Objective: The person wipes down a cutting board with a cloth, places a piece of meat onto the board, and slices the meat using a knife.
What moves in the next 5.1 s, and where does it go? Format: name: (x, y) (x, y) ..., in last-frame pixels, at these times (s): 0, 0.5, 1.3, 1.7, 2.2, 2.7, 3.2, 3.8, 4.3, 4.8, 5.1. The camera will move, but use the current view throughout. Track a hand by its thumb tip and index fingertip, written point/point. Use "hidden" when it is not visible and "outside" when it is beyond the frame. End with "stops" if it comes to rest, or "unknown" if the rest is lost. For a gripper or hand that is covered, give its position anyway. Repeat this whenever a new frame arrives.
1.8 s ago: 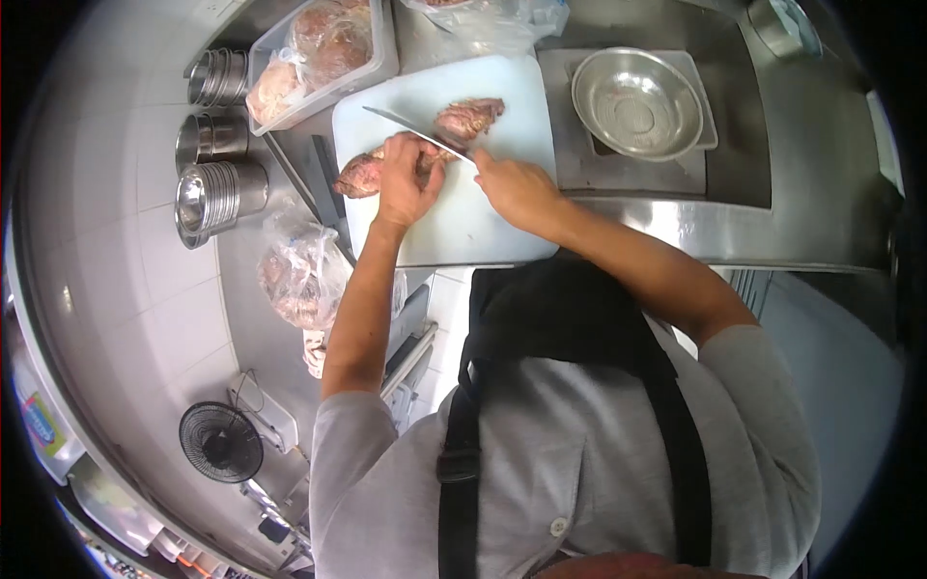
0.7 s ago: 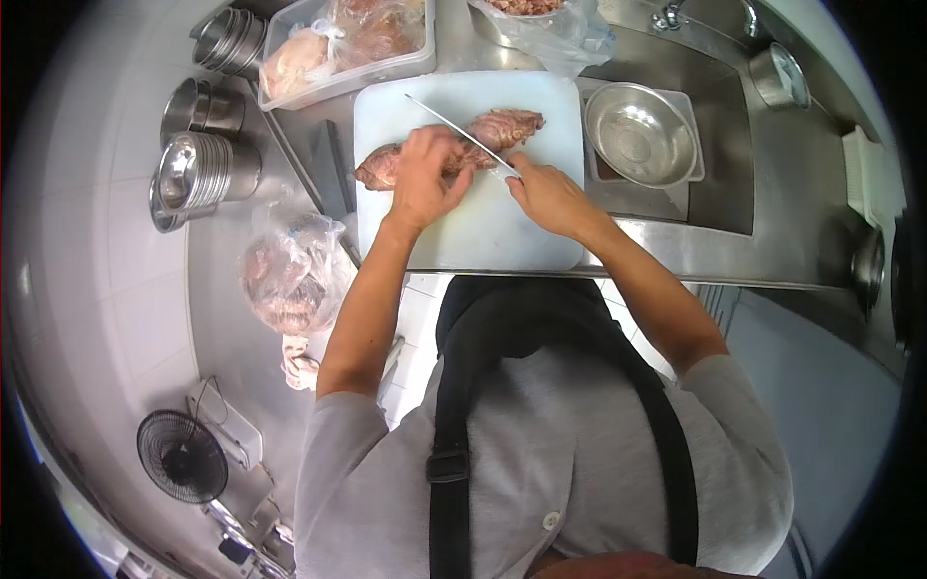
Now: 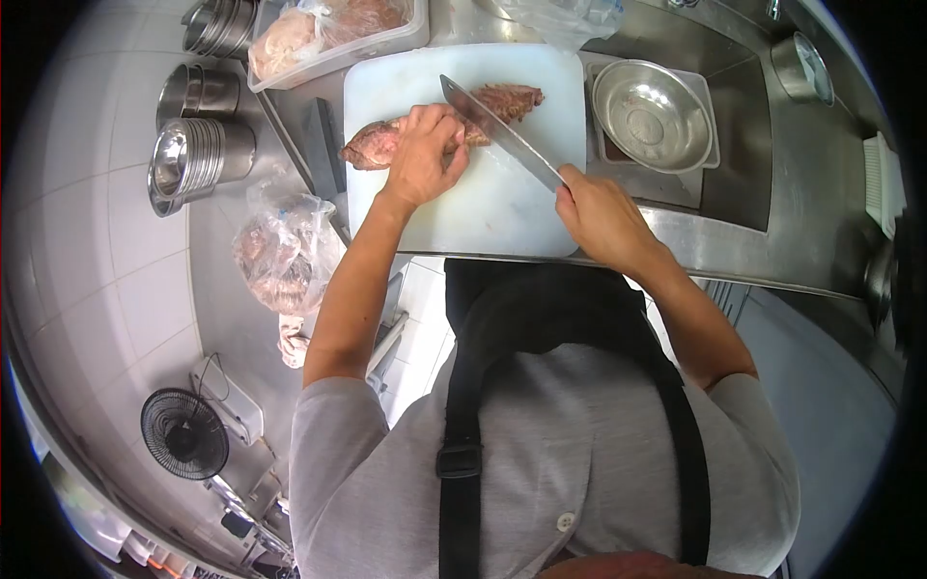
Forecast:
kitchen knife with wooden handle: (521, 149) (509, 141) (463, 120) (475, 131) (475, 129) (475, 130) (502, 142) (503, 146) (467, 122) (462, 127) (465, 130)
left hand: (460, 148)/(457, 137) (463, 145)/(457, 134) (456, 137)/(449, 98) (458, 134)/(453, 97) (458, 134)/(453, 98) (456, 142)/(447, 112) (455, 150)/(451, 133) (455, 148)/(450, 134) (454, 148)/(449, 134) (456, 149)/(447, 107) (458, 148)/(452, 103)
right hand: (563, 191)/(568, 188) (546, 179)/(551, 175) (491, 162)/(498, 150) (480, 111)/(470, 86) (476, 104)/(462, 67) (508, 183)/(519, 166) (535, 188)/(553, 182) (534, 190)/(553, 187) (492, 164)/(509, 158) (491, 173)/(505, 162) (480, 122)/(482, 94)

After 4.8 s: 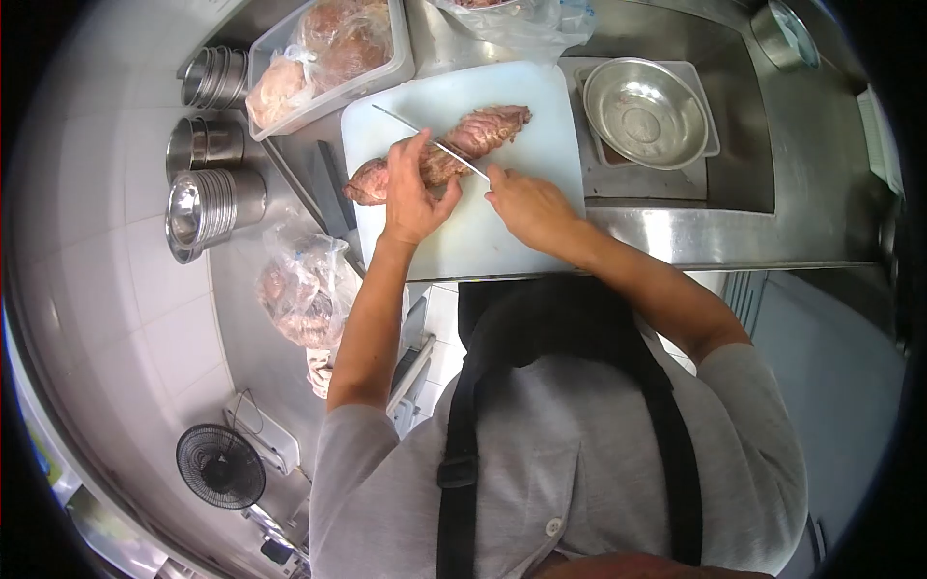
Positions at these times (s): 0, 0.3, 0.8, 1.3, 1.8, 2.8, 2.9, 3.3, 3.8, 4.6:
kitchen knife with wooden handle: (455, 156) (458, 159) (461, 159) (493, 176) (494, 182) (446, 155) (456, 158) (465, 157) (490, 176) (441, 147)
left hand: (452, 179)/(437, 140) (454, 177)/(441, 135) (452, 181)/(437, 149) (445, 182)/(438, 171) (445, 182)/(437, 173) (444, 185)/(428, 161) stops
right hand: (489, 198)/(502, 185) (470, 151)/(468, 123) (489, 186)/(494, 167) (530, 215)/(539, 206) (532, 224)/(542, 214) (477, 195)/(488, 181) (488, 195)/(497, 181) (495, 193)/(505, 181) (523, 213)/(536, 204) (469, 186)/(480, 177)

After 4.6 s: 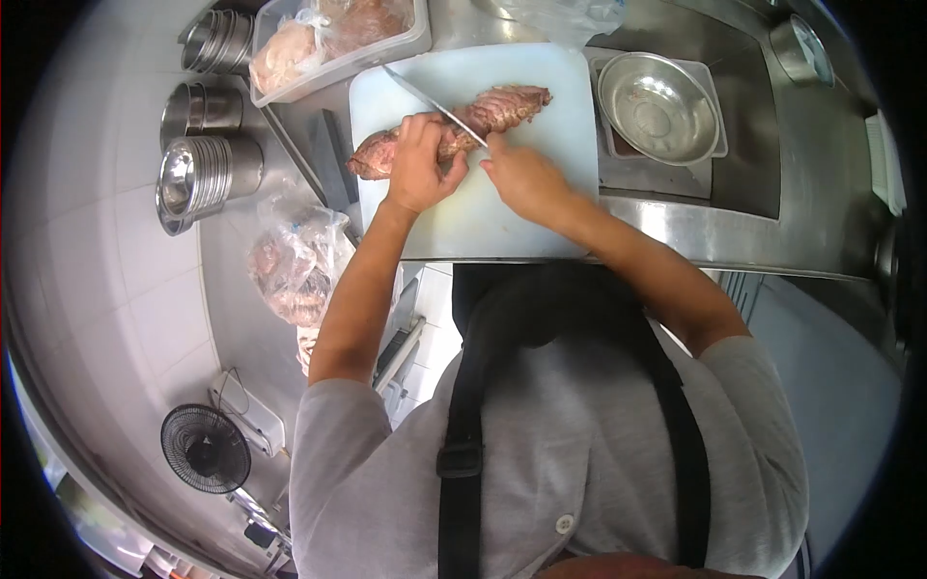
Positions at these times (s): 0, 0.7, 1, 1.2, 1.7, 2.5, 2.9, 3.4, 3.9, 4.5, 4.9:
kitchen knife with wooden handle: (458, 122) (470, 141) (466, 134) (468, 127) (473, 133) (457, 125) (457, 127) (466, 140) (506, 151) (497, 153) (478, 135)
piece of meat: (408, 149) (409, 148) (406, 149) (408, 147) (406, 146) (409, 147) (409, 149) (428, 148) (410, 149) stops
left hand: (458, 155)/(448, 137) (459, 154)/(448, 106) (458, 156)/(445, 109) (445, 162)/(440, 142) (447, 159)/(441, 142) (450, 160)/(446, 139) (450, 148)/(442, 131) (460, 109)/(459, 91) (451, 163)/(450, 147) (451, 158)/(443, 144) (450, 158)/(441, 145)
right hand: (485, 164)/(495, 155) (466, 115)/(464, 82) (497, 159)/(499, 131) (495, 170)/(503, 157) (504, 175)/(516, 166) (493, 176)/(486, 138) (501, 167)/(492, 147) (508, 179)/(499, 160) (541, 189)/(543, 173) (540, 197)/(540, 185) (512, 177)/(516, 166)

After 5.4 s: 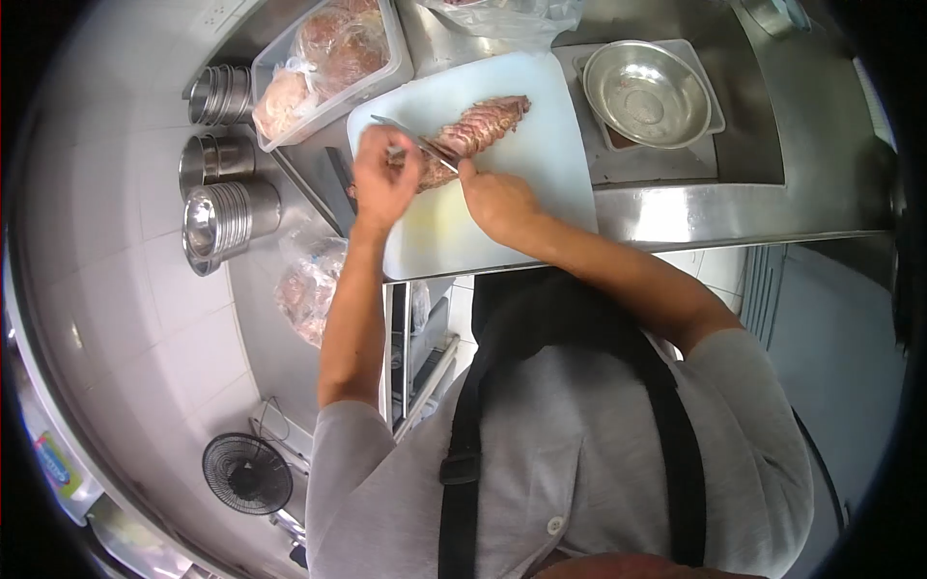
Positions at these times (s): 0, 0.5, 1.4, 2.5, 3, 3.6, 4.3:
kitchen knife with wooden handle: (435, 153) (450, 156) (463, 157) (441, 147) (436, 164) (451, 153) (460, 160)
piece of meat: (423, 174) (423, 174) (399, 178) (398, 179) (408, 179) (402, 176) (396, 180)
left hand: (417, 155)/(406, 147) (453, 126)/(447, 109) (438, 176)/(431, 162) (438, 172)/(430, 166) (437, 150)/(428, 133) (436, 186)/(424, 169) (432, 177)/(424, 167)
right hand: (472, 183)/(476, 177) (488, 190)/(489, 180) (513, 193)/(505, 174) (479, 179)/(481, 169) (469, 197)/(470, 188) (496, 187)/(490, 176) (504, 190)/(500, 165)

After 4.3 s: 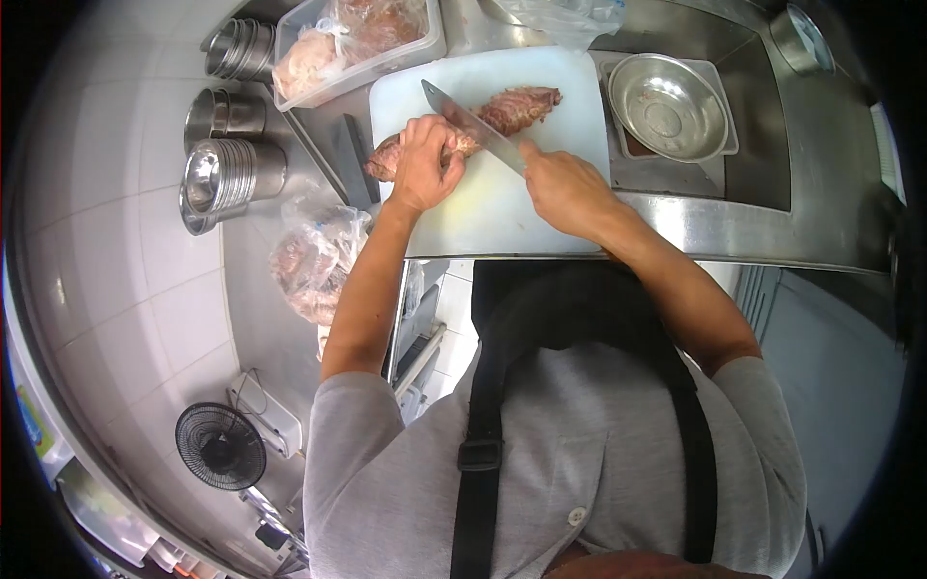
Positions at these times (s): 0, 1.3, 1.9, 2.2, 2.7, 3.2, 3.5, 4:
kitchen knife with wooden handle: (491, 140) (465, 149) (464, 136) (472, 137) (474, 142) (497, 138) (491, 151) (484, 146)
left hand: (456, 155)/(450, 143) (461, 127)/(461, 110) (444, 172)/(436, 151) (451, 153)/(441, 141) (463, 119)/(467, 110) (444, 143)/(439, 133) (450, 160)/(443, 150) (451, 159)/(445, 151)
right hand: (532, 176)/(529, 151) (496, 182)/(498, 174) (503, 169)/(500, 163) (511, 170)/(509, 162) (512, 174)/(509, 164) (533, 178)/(534, 164) (526, 185)/(532, 173) (516, 180)/(524, 169)

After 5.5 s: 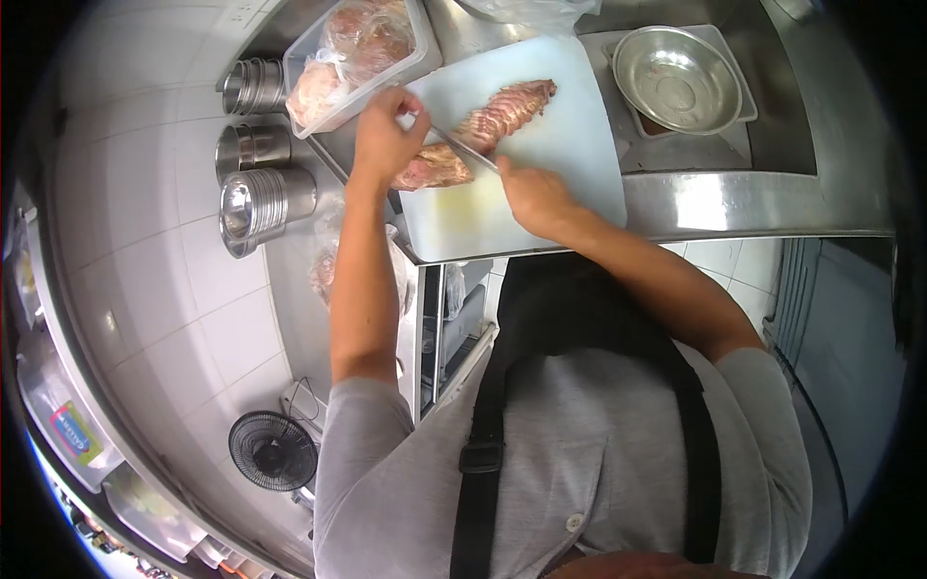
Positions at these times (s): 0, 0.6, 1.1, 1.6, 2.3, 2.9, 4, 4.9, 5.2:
kitchen knife with wooden handle: (466, 151) (478, 151) (475, 147) (488, 157) (485, 158) (457, 145) stops
left hand: (432, 130)/(420, 108) (467, 190)/(452, 156) (457, 181)/(450, 165) (453, 181)/(450, 164) (455, 181)/(451, 162) (456, 179)/(452, 162) (436, 141)/(419, 125) (438, 146)/(425, 133) (463, 184)/(442, 162)
right hand: (515, 183)/(511, 168) (524, 177)/(517, 164) (523, 177)/(517, 163) (526, 184)/(530, 169) (518, 181)/(528, 172) (501, 179)/(503, 171) (506, 163)/(502, 155) (509, 174)/(503, 164) (514, 175)/(505, 162)

